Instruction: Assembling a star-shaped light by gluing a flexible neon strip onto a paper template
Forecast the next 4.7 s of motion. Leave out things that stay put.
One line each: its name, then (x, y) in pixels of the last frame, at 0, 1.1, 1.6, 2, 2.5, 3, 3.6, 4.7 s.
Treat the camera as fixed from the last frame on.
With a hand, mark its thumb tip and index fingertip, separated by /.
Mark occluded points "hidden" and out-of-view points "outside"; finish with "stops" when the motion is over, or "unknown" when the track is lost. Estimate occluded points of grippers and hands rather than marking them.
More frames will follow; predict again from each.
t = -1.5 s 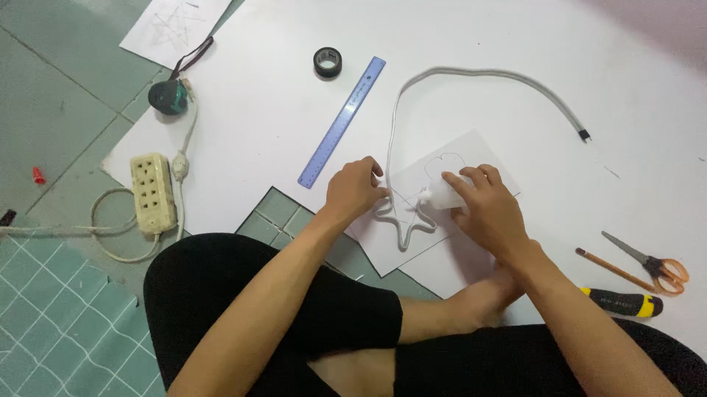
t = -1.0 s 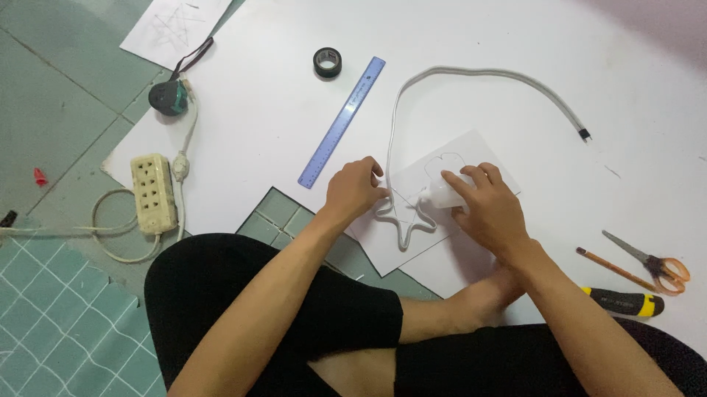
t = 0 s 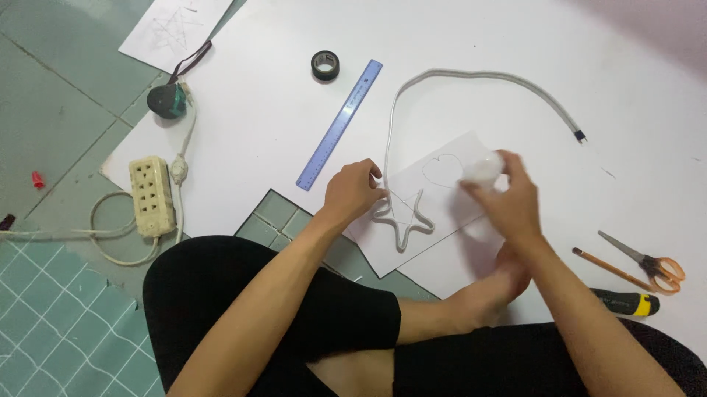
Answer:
white plastic glue bottle: (482, 170) (557, 177) stops
flexible white neon strip: (391, 118) (391, 119) (392, 111) (392, 120) (410, 122) (472, 182) (471, 208) (459, 211)
left hand: (382, 195)/(377, 178) (382, 198)/(377, 187) (384, 206)/(378, 204) (385, 205)/(383, 200) (381, 196)/(380, 196) (391, 196)/(384, 184) (389, 194)/(394, 185) (379, 217)/(383, 205)
right hand: (462, 184)/(492, 155) (471, 176)/(488, 158) (391, 154)/(385, 154) (388, 172)/(384, 169) (394, 171)/(396, 170) (402, 186)/(404, 186) (406, 203)/(404, 199) (400, 216)/(393, 215)

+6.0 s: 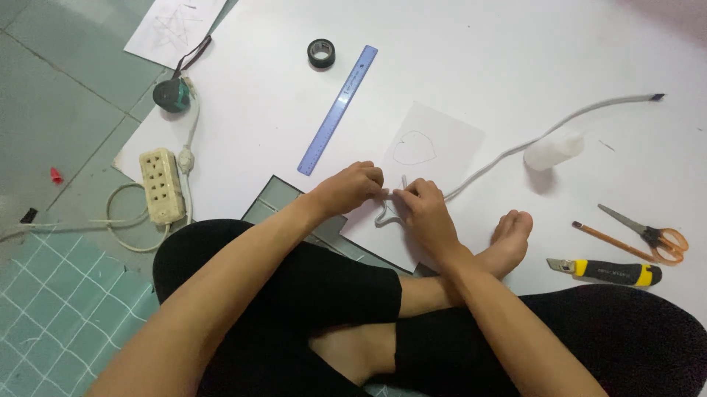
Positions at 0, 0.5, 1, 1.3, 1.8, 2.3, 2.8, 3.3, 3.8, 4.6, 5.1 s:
flexible white neon strip: (458, 191) (460, 189) (465, 187) (464, 185) (467, 184) (472, 179) stops
left hand: (380, 195)/(379, 200) (373, 194)/(379, 198) (388, 210)/(387, 203) (390, 209)/(389, 199) (389, 216)/(384, 208) (383, 217)/(380, 206) (386, 217)/(381, 205) (241, 82)/(199, 75) (376, 185)/(381, 180) (385, 203)/(380, 197) (388, 220)/(385, 208)

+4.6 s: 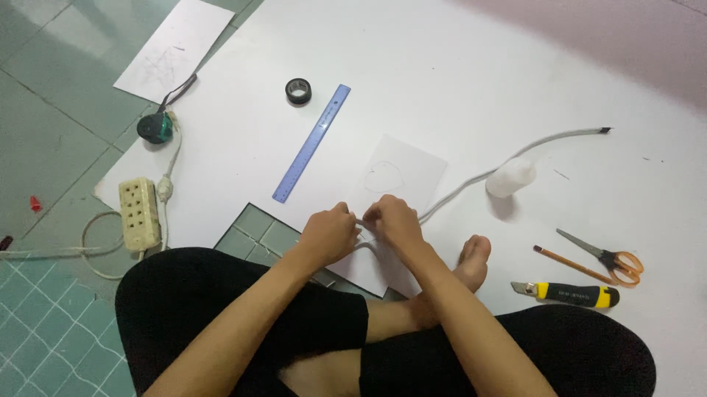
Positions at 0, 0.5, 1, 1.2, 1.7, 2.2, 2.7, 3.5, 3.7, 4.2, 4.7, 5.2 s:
left hand: (353, 230)/(349, 224) (358, 246)/(355, 235) (371, 242)/(356, 222) (368, 235)/(356, 223) (376, 240)/(361, 215) (384, 249)/(362, 217) (387, 250)/(362, 218) (382, 255)/(363, 219) (375, 249)/(362, 217) (372, 242)/(364, 215) (365, 236)/(364, 215) (347, 228)/(356, 205)
right hand: (372, 219)/(363, 221) (371, 223)/(364, 222) (369, 225)/(363, 221) (374, 221)/(365, 220) (374, 221)/(364, 220) (374, 222)/(371, 215) (383, 229)/(383, 225) (372, 224)/(371, 224) (372, 222)/(367, 225) (378, 220)/(368, 224) (374, 218)/(374, 214) (375, 222)/(372, 215)

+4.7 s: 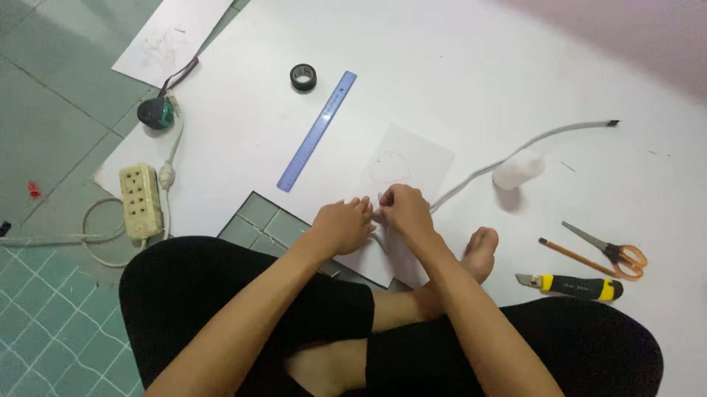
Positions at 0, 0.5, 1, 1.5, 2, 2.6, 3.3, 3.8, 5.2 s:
left hand: (372, 227)/(370, 206) (354, 219)/(363, 196) (365, 231)/(364, 206) (368, 241)/(365, 204) (365, 237)/(372, 207) (364, 230)/(367, 211) (365, 225)/(363, 218) (366, 224)/(364, 220) (353, 230)/(366, 202)

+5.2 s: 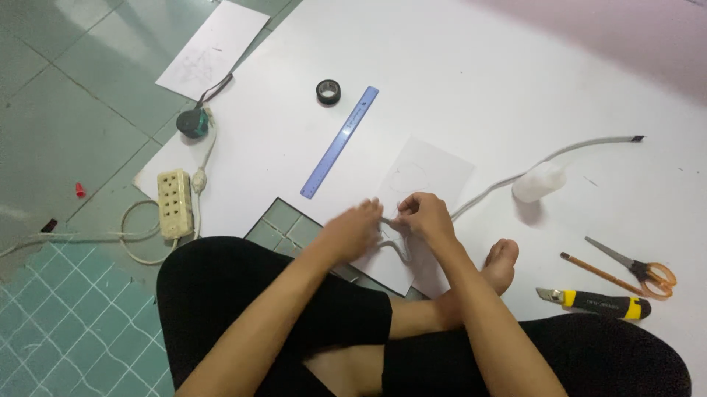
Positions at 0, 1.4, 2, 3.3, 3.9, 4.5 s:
left hand: (373, 236)/(386, 209) (385, 244)/(395, 219) (387, 240)/(397, 220) (388, 241)/(398, 216) (409, 231)/(387, 199) (405, 230)/(389, 195)
right hand: (399, 225)/(397, 213) (409, 228)/(407, 224) (416, 227)/(411, 228) (429, 225)/(413, 224) (419, 220)/(409, 221) (420, 221)/(408, 215)

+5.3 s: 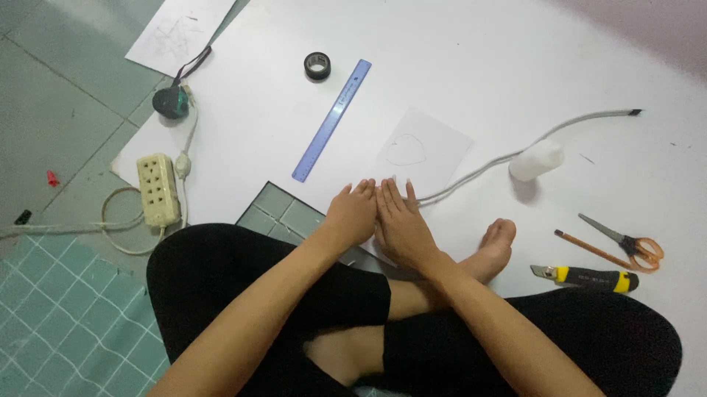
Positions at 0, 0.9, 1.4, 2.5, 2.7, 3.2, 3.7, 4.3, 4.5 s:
right hand: (376, 221)/(376, 189) (379, 224)/(378, 191) (386, 249)/(386, 220) (388, 248)/(401, 216) (384, 241)/(398, 215) (371, 255)/(394, 226) (397, 237)/(402, 219) (391, 228)/(396, 214) (394, 230)/(398, 213)

